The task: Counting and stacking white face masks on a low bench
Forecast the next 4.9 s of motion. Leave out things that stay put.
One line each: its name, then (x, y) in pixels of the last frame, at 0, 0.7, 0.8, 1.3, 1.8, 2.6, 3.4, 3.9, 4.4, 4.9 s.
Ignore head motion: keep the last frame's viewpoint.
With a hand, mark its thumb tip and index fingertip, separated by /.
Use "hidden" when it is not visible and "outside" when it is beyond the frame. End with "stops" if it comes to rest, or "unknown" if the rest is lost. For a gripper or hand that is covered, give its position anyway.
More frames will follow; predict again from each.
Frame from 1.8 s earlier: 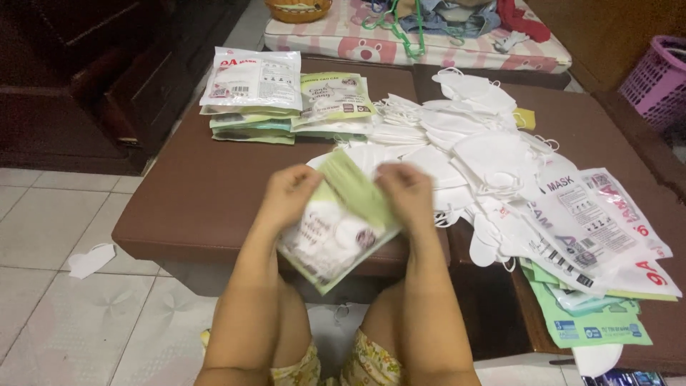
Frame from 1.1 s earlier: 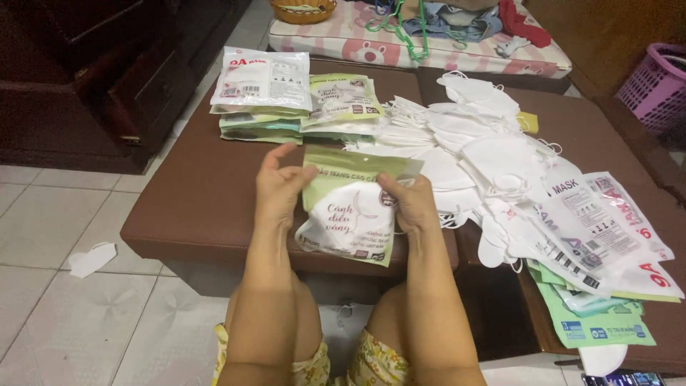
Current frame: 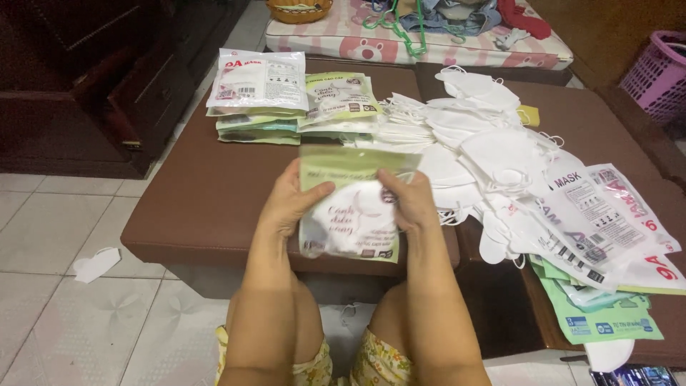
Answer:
green mask package: (354, 204) (309, 177) (295, 178) (307, 156) (351, 80) (342, 90) stops
stack of white face masks: hidden hidden hidden hidden hidden hidden hidden (335, 200) (329, 186) (304, 172)
white face mask: hidden hidden hidden hidden (334, 162) (334, 162) (346, 170) (381, 143) (336, 179) hidden
left hand: (336, 189)/(317, 155) (283, 164)/(264, 153) (270, 162)/(250, 151) (241, 150)/(229, 146) (239, 155)/(228, 149) (245, 157)/(236, 149) (306, 169)/(281, 160) (305, 177)/(293, 161) (294, 167)/(282, 159) (291, 182)/(296, 170)
right hand: (382, 173)/(388, 173) (382, 165)/(382, 164) (349, 184)/(357, 166) (341, 177)/(351, 163) (374, 87)/(388, 91) (390, 100)/(402, 101) (373, 161)/(377, 158) (410, 143)/(411, 143) (358, 173)/(363, 178) (380, 162)/(385, 156)

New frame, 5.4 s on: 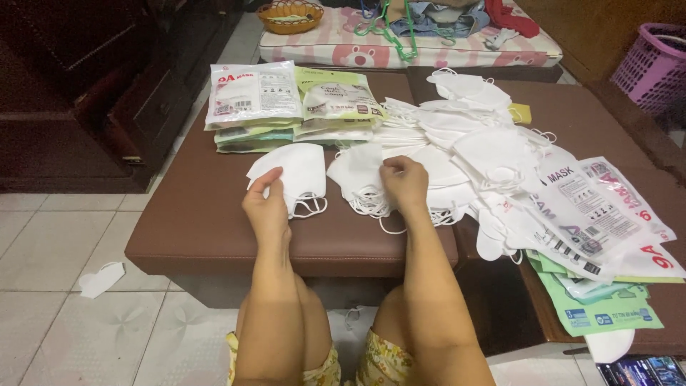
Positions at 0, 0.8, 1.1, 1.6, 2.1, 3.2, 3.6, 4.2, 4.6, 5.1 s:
stack of white face masks: (292, 175) (327, 182) (310, 180) (305, 178) (304, 176) (296, 172) (318, 187) (302, 183) (316, 192) (304, 180)
white face mask: (359, 169) (337, 174) hidden hidden hidden hidden hidden hidden hidden hidden
white face mask: hidden hidden (368, 173) (368, 173) (366, 172) (345, 196) (322, 185) hidden hidden hidden
white face mask: hidden hidden hidden hidden hidden hidden hidden (372, 155) (339, 162) hidden
left hand: (278, 181)/(278, 170) (306, 171)/(309, 175) (301, 184)/(267, 156) (292, 185)/(295, 173) (291, 184)/(294, 173) (299, 168)/(296, 169) (312, 185)/(302, 182) (288, 188)/(292, 173) (300, 172)/(303, 176) (283, 176)/(285, 176)
right hand: (386, 171)/(387, 164) (362, 172)/(367, 172) (381, 173)/(395, 159) (384, 182)/(394, 163) (385, 183)/(396, 162) (360, 195)/(362, 176) (355, 180)/(363, 161) (389, 166)/(398, 148) (370, 164)/(376, 153) (399, 152)/(403, 148)

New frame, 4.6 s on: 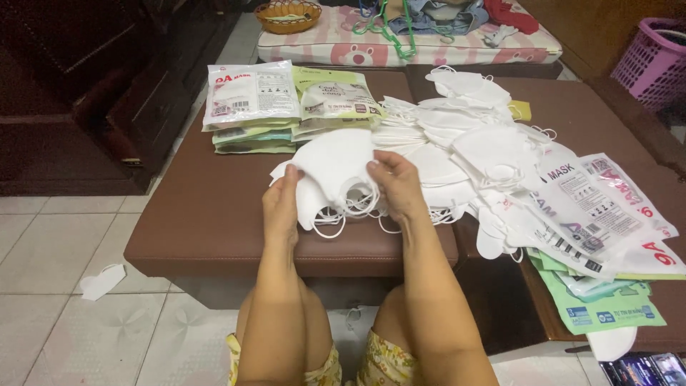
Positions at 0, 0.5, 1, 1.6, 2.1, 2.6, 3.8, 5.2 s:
stack of white face masks: (313, 191) (301, 179) (313, 190) (298, 181) (301, 184) (303, 184) (299, 184) (292, 180)
white face mask: hidden (367, 157) (333, 166) hidden hidden hidden hidden hidden
left hand: (297, 170)/(301, 174) (280, 175)/(283, 175) (278, 171)/(290, 173) (282, 179)/(240, 150) (284, 181)/(246, 151) (288, 182)/(251, 153) (291, 178)/(243, 160) (283, 178)/(236, 161)
right hand: (367, 162)/(373, 151) (396, 149)/(400, 146) (366, 158)/(369, 155) (371, 190)/(372, 170) (376, 183)/(390, 157) (377, 183)/(392, 157) (374, 195)/(376, 175) (364, 194)/(372, 169)

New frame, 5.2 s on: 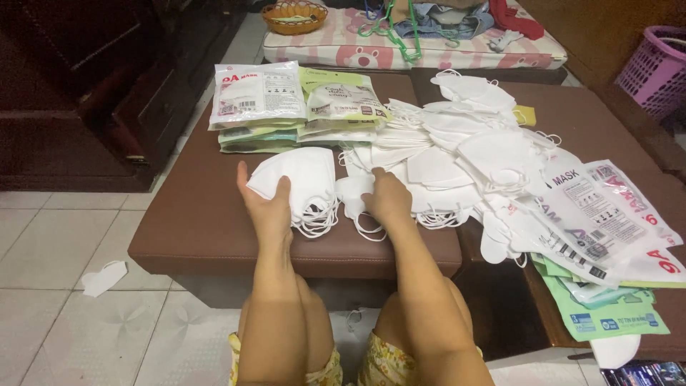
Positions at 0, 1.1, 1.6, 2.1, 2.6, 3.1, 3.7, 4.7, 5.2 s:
stack of white face masks: (297, 180) (335, 191) (308, 184) (331, 193) (347, 190) (357, 188) (363, 190) (369, 186) (383, 183)
white face mask: (357, 193) (337, 187) hidden hidden hidden hidden hidden hidden hidden
small bunch of white face masks: hidden hidden (367, 191) (409, 149) (350, 181) hidden hidden hidden hidden
left hand: (288, 178)/(241, 160) (315, 170)/(290, 156) (293, 180)/(267, 152) (310, 185)/(312, 156) (335, 181)/(291, 158) (354, 187)/(345, 180) (367, 192)/(326, 160) (364, 181)/(353, 175) (378, 178)/(367, 172)
right hand: (368, 195)/(376, 170) (355, 193)/(354, 184) (373, 197)/(386, 171) (418, 152)/(423, 149) (365, 178)/(377, 174) (372, 184)/(383, 178) (381, 181)/(393, 175) (427, 159)/(438, 148) (477, 168)/(478, 165)

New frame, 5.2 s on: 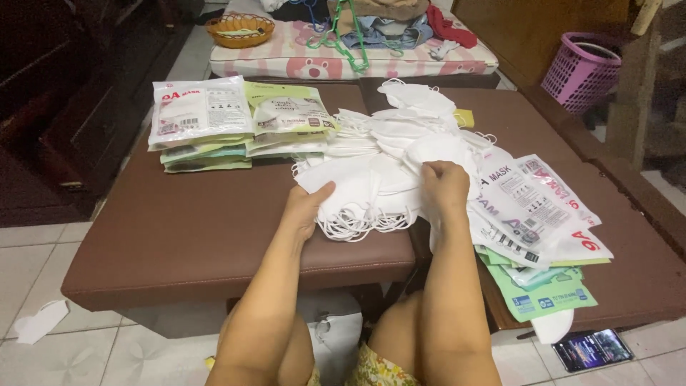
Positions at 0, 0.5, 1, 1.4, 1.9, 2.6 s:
white face mask: (437, 155) (359, 177) hidden hidden hidden hidden
white face mask: hidden hidden (432, 156) (414, 155) (379, 174) (354, 170)
left hand: (335, 186)/(324, 181) (331, 170)/(334, 178) (321, 176)/(321, 184) (324, 172)/(327, 180) (317, 174)/(318, 178) (312, 169)/(319, 176)
right hand: (425, 171)/(426, 167) (358, 180)/(355, 175) (407, 167)/(417, 157) (390, 169)/(389, 162) (386, 169)/(391, 158) (348, 193)/(349, 171)

